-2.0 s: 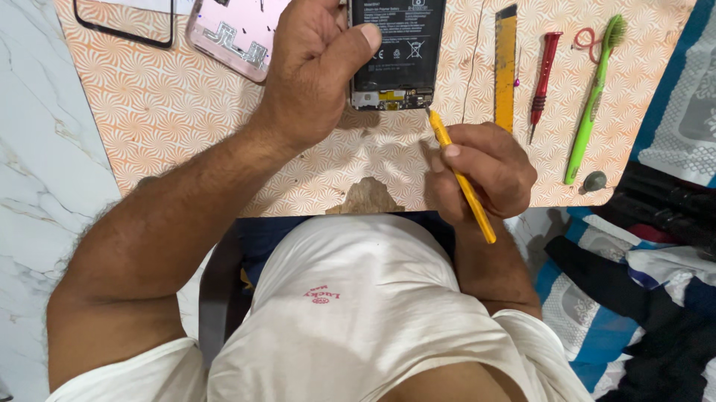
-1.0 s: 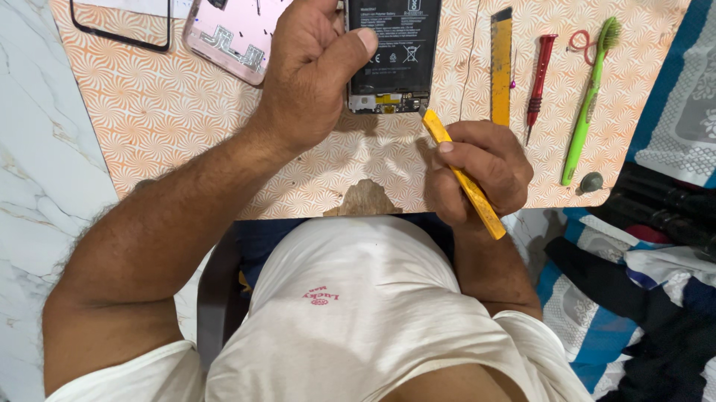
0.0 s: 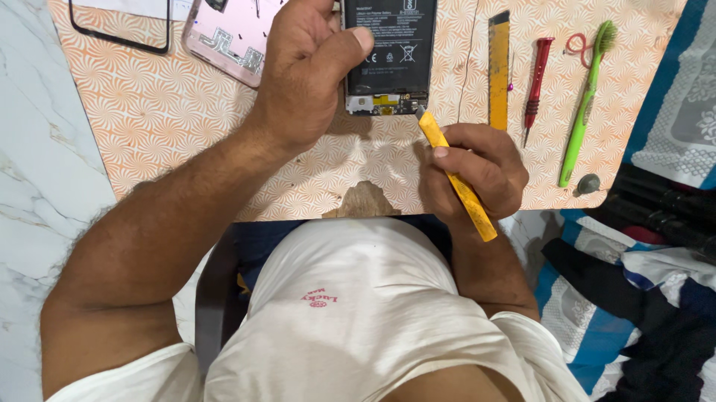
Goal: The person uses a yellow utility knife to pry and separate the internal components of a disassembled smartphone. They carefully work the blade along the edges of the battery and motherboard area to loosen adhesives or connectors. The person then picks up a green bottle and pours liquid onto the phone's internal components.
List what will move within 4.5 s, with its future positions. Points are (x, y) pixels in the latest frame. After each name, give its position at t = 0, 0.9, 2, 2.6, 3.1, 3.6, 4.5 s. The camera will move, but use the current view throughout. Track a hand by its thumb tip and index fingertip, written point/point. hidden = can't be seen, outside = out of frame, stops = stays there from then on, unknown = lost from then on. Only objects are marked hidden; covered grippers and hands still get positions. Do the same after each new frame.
yellow utility knife: (456, 174) (453, 176) (444, 177) (445, 176) (448, 177) (441, 176) (456, 178)
left hand: (368, 39)/(386, 15) (364, 39)/(386, 14) (362, 38)/(382, 1) (364, 39)/(384, 9) (363, 40)/outside (362, 39)/outside (365, 39)/(384, 9)
right hand: (429, 139)/(442, 156) (421, 145)/(438, 156) (412, 146)/(426, 161) (412, 148)/(426, 160) (414, 149)/(430, 162) (406, 152)/(421, 161) (430, 149)/(447, 154)

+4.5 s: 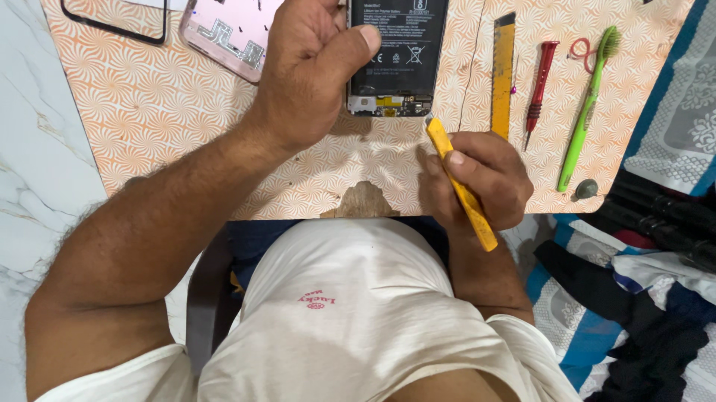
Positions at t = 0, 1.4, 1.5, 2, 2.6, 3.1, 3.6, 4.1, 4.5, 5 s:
opened smartphone with exposed battery: (395, 47) (393, 47) (393, 47) (392, 47) (395, 50) (404, 53) (408, 57) stops
yellow utility knife: (461, 183) (444, 177) (444, 177) (444, 176) (455, 179) (496, 141) (490, 127) (496, 119) stops
left hand: (375, 38)/(396, 8) (373, 36)/(396, 3) (372, 37)/(395, 4) (372, 38)/(395, 5) (374, 39)/(395, 6) (382, 45)/(398, 25) (389, 45)/(400, 36) (390, 47)/(393, 43) (391, 48)/(403, 30) (391, 49)/(401, 32)
right hand: (435, 153)/(453, 159) (416, 145)/(430, 158) (415, 146)/(430, 157) (417, 147)/(433, 157) (432, 155)/(451, 153) (454, 123)/(483, 105) (442, 112)/(473, 95) (454, 110)/(474, 95) (454, 107)/(468, 94) (455, 106)/(466, 93)

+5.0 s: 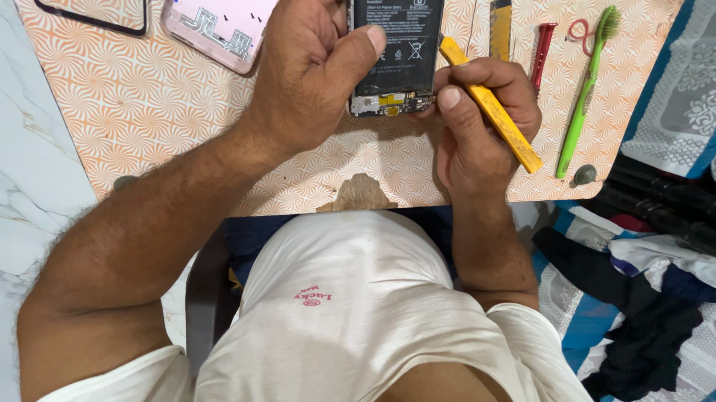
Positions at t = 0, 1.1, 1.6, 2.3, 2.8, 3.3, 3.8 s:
opened smartphone with exposed battery: (397, 46) (406, 50) (405, 52) (437, 48) (431, 48) stops
yellow utility knife: (489, 104) (493, 99) (488, 103) (560, 62) (556, 55) (555, 61) (553, 65)
left hand: (380, 33)/(391, 16) (392, 77)/(396, 21) (387, 48)/(402, 13) (397, 70)/(426, 46) (400, 63)/(419, 43) (396, 62)/(418, 40) (393, 65)/(418, 37)
right hand: (450, 94)/(461, 79) (445, 95)/(466, 75) (435, 105)/(465, 78) (509, 26)/(535, 5) (511, 17)/(530, 1) (501, 37)/(528, 6) (496, 46)/(524, 13)

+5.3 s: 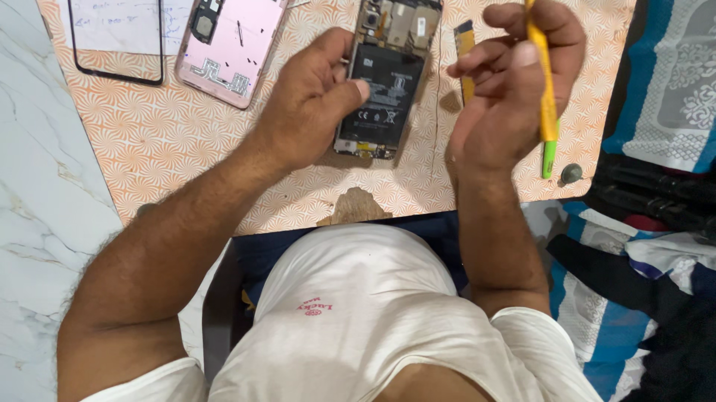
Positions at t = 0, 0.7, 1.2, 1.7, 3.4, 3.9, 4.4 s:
opened smartphone with exposed battery: (388, 71) (370, 70) (369, 66) (368, 70) (403, 79) stops
yellow utility knife: (541, 67) (442, 113) (433, 86) stops
left hand: (360, 87)/(375, 68) (355, 80)/(359, 64) (355, 80)/(351, 55) (363, 83)/(352, 61) (275, 190)/(256, 136) (310, 176)/(318, 157) (303, 114)/(304, 112)
right hand: (529, 51)/(540, 17) (426, 106)/(430, 92) (428, 90)/(427, 79) unknown

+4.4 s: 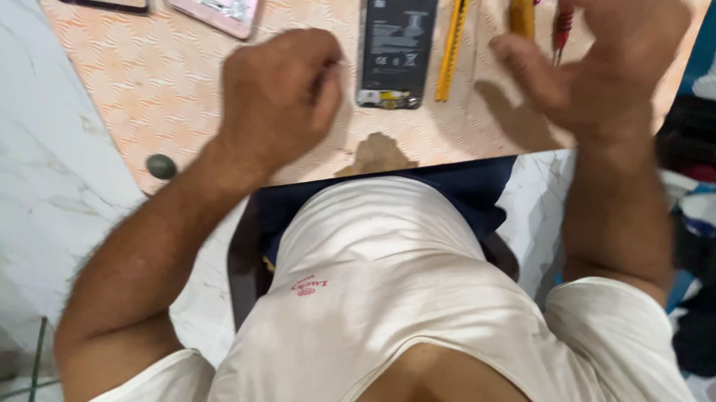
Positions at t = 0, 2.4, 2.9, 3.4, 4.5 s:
left hand: (328, 67)/(331, 64) outside outside/(468, 0) (525, 39)/outside outside

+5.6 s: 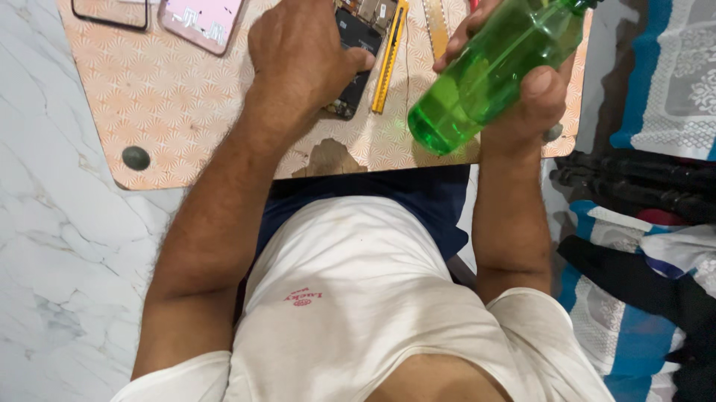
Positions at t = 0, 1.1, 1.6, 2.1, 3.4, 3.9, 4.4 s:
opened smartphone with exposed battery: (358, 54) (333, 26) (337, 40) outside (346, 20) (343, 23) (344, 27)
green spray bottle: (503, 65) (505, 95) (478, 100) (461, 99) (418, 59) (414, 53) (414, 49)
left hand: (369, 61)/(336, 12) outside outside outside (323, 28)/outside (322, 31)/outside (325, 33)/outside
right hand: (546, 69)/outside (459, 133)/(521, 44) (431, 129)/(519, 60) (486, 120)/outside (381, 72)/outside (376, 63)/outside (378, 52)/outside

